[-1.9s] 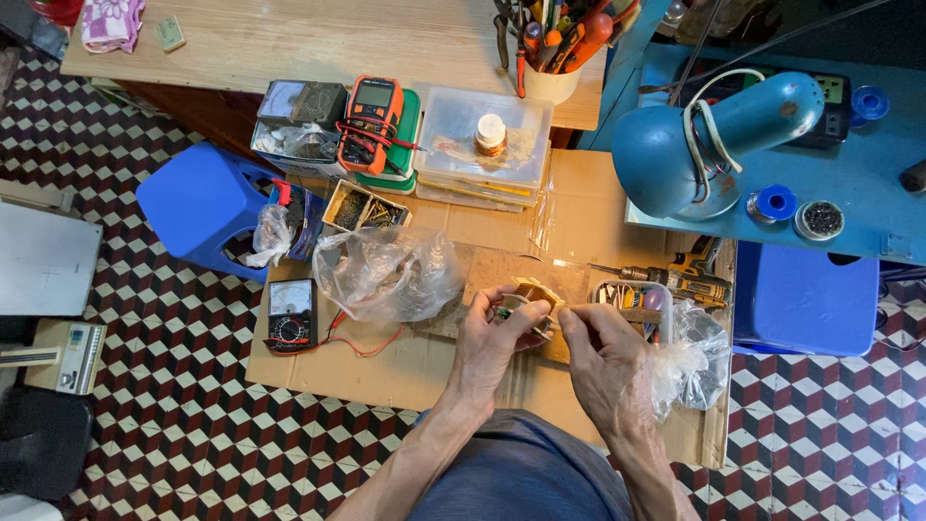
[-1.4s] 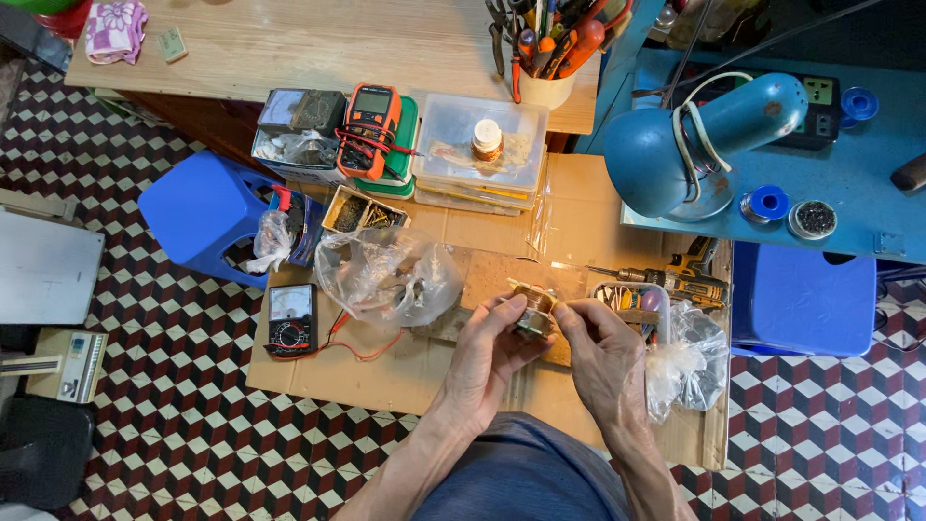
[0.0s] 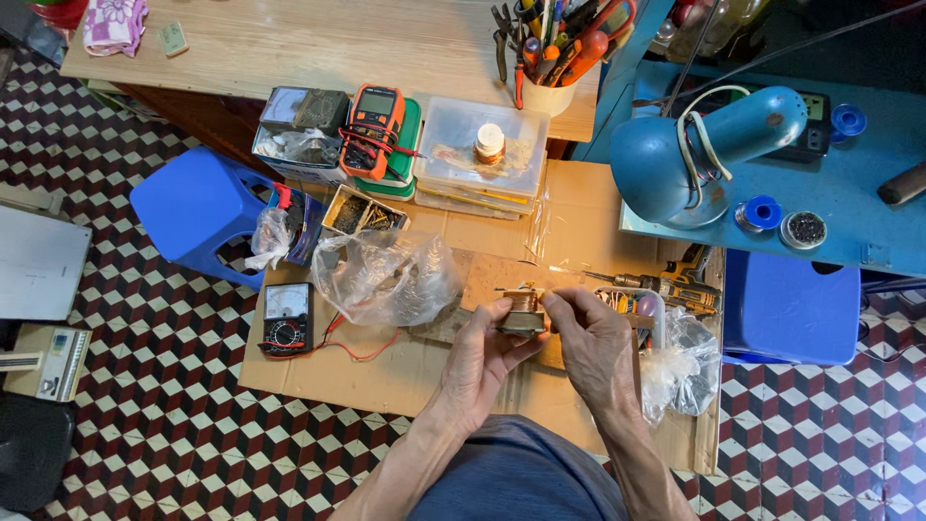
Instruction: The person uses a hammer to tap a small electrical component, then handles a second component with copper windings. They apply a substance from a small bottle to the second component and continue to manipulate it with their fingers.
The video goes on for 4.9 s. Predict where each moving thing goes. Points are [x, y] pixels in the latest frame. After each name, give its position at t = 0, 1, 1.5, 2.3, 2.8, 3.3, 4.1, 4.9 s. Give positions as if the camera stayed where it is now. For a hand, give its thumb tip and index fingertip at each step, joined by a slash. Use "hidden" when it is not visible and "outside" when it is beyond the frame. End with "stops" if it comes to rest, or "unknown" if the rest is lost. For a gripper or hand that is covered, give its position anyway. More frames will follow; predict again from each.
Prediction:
left hand: [501, 302]/[524, 304] [507, 303]/[531, 306] [508, 309]/[522, 302] [504, 310]/[520, 307] [502, 304]/[525, 301] [491, 310]/[507, 297] [514, 306]/[519, 293] [497, 303]/[515, 294]

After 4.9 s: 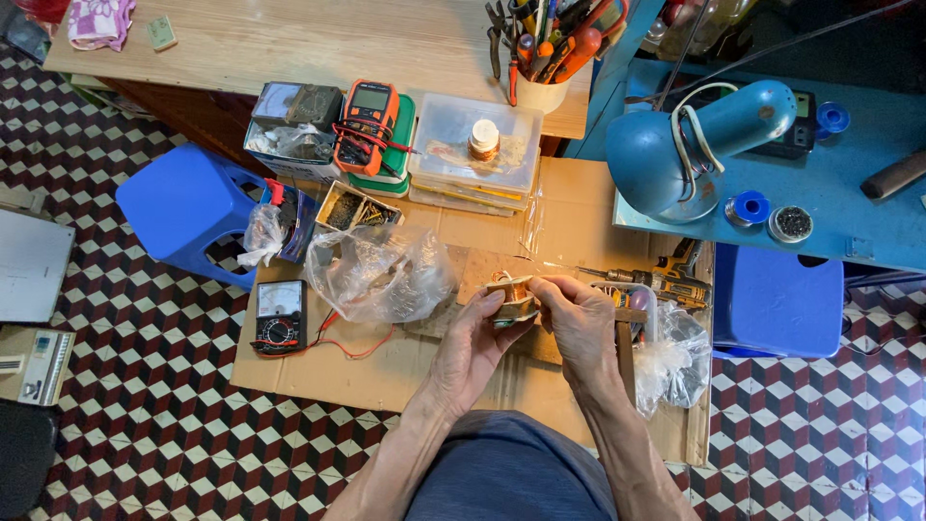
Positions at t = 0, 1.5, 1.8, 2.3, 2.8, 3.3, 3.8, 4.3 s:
left hand: [493, 296]/[511, 288] [496, 300]/[516, 296] [491, 301]/[512, 296] [515, 309]/[519, 296] [493, 293]/[510, 289] [492, 298]/[516, 294] [478, 289]/[524, 296] [477, 284]/[521, 291]

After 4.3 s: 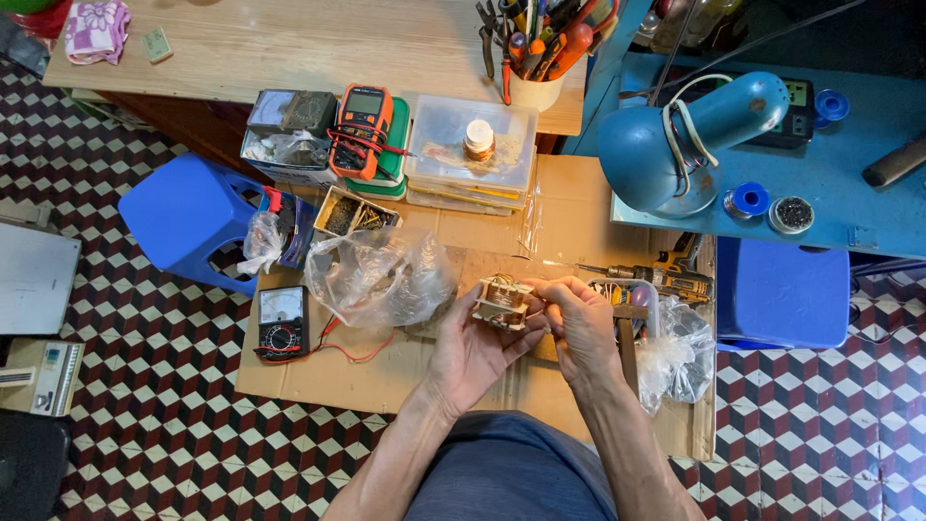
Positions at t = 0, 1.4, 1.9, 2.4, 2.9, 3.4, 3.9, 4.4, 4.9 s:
small transformer bobbin with copper windings: [501, 304] [508, 297] [515, 301] [507, 301] [512, 299] [519, 299] stops
left hand: [473, 285]/[518, 291] [479, 284]/[510, 284] [500, 288]/[522, 297] [492, 288]/[510, 293] [494, 287]/[512, 287] [495, 290]/[521, 289] [500, 289]/[523, 291] [521, 298]/[520, 289] [501, 292]/[515, 289]

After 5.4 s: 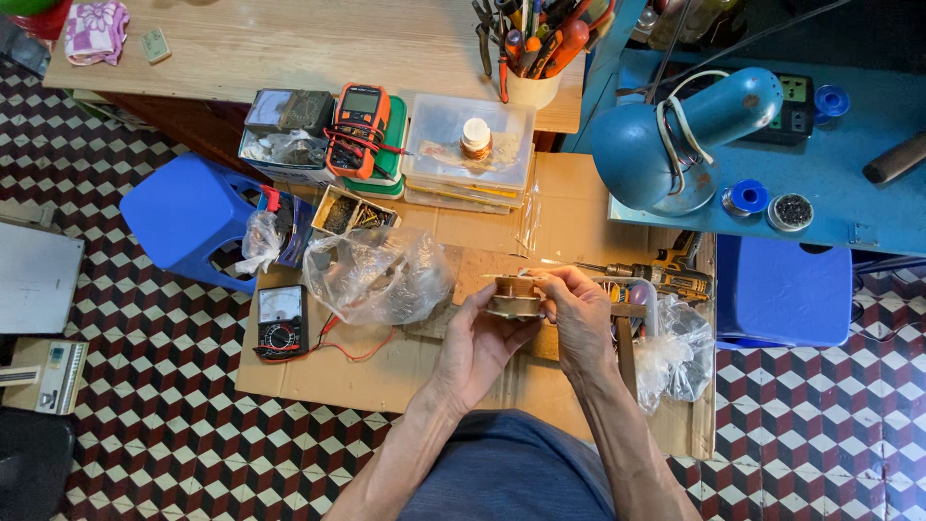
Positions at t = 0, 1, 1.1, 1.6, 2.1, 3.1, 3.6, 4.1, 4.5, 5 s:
small transformer bobbin with copper windings: [515, 297] [507, 303] [505, 302] [500, 302] [508, 300] [509, 335] [502, 344] [479, 300] [457, 270] [465, 272]
left hand: [489, 287]/[519, 287] [490, 296]/[505, 295] [487, 295]/[502, 294] [477, 293]/[498, 293] [482, 290]/[511, 291] [483, 317]/[509, 312] [518, 376]/[507, 313] [496, 318]/[475, 275] [481, 286]/[454, 250] [485, 287]/[461, 252]
right hand: [543, 277]/[534, 275] [544, 285]/[535, 282] [544, 283]/[535, 279] [539, 286]/[530, 286] [535, 286]/[530, 287] [528, 284]/[516, 288] [530, 274]/[522, 276] [521, 310]/[520, 305] [514, 329]/[515, 329] [520, 333]/[522, 333]

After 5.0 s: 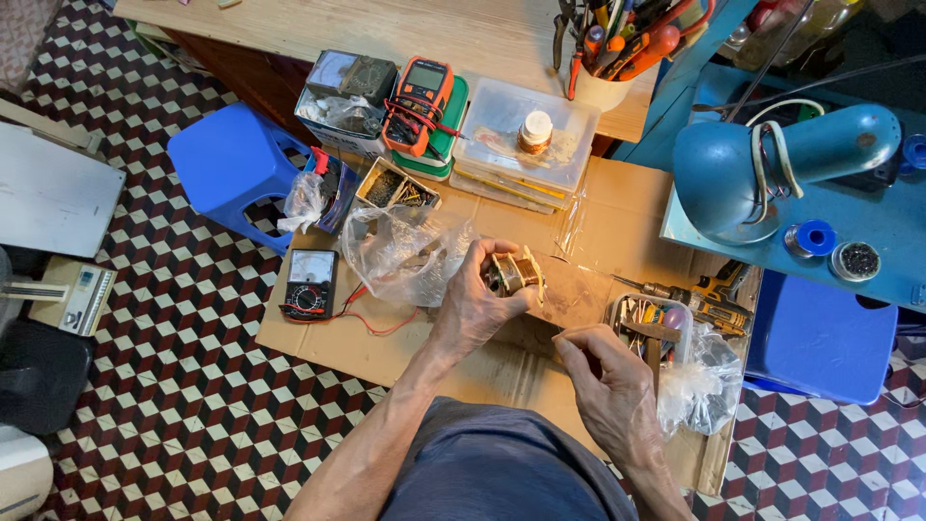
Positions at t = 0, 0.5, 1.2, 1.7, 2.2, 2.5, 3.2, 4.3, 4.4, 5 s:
small transformer bobbin with copper windings: [514, 274] [544, 289] [561, 317] [586, 330] [592, 334] [591, 327] [549, 278] [554, 289] [554, 291] [559, 302]
left hand: [533, 292]/[512, 252] [550, 283]/[541, 263] [559, 292]/[563, 295] [581, 298]/[592, 308] [585, 301]/[598, 316] [580, 295]/[594, 309] [550, 272]/[553, 273] [541, 267]/[558, 283] [542, 270]/[558, 284] [540, 278]/[565, 305]
right hand: [562, 345]/[563, 345] [575, 351]/[575, 351] [594, 346]/[586, 346] [621, 360]/[614, 365] [624, 373]/[616, 377] [618, 363]/[609, 364] [595, 344]/[592, 345] [584, 334]/[573, 345] [585, 333]/[573, 344] [585, 326]/[576, 332]

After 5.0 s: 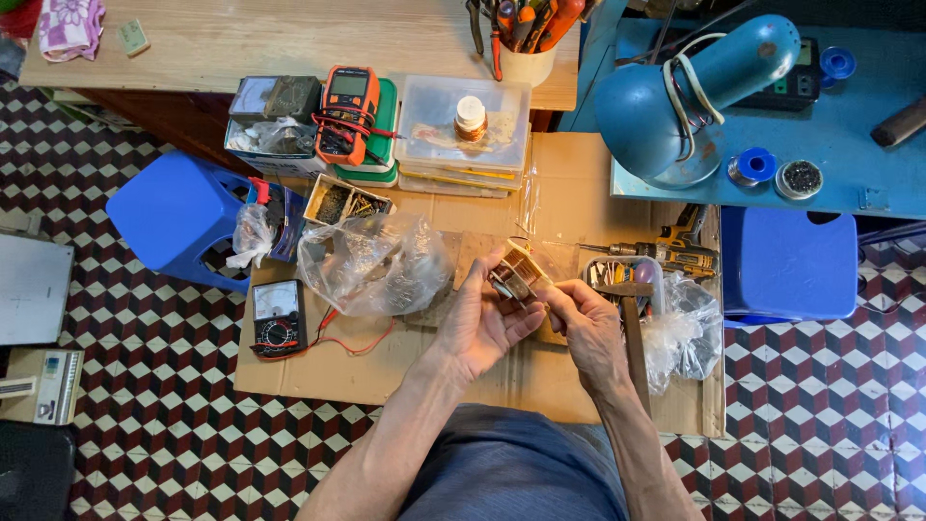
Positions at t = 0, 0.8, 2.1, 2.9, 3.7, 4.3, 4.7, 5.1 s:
small transformer bobbin with copper windings: [517, 272] [510, 280] [518, 324] [513, 310] [511, 294] [520, 294] stops
left hand: [491, 252]/[523, 274] [481, 262]/[524, 280] [526, 346]/[515, 301] [523, 334]/[511, 289] [533, 318]/[503, 271] [538, 312]/[509, 276] [537, 301]/[502, 276] [530, 292]/[503, 275]
right hand: [549, 291]/[542, 300] [545, 286]/[534, 292] [569, 315]/[565, 311] [571, 331]/[568, 331] [563, 334]/[560, 335] [558, 330]/[557, 332] [555, 332]/[553, 331] [553, 333]/[549, 336]

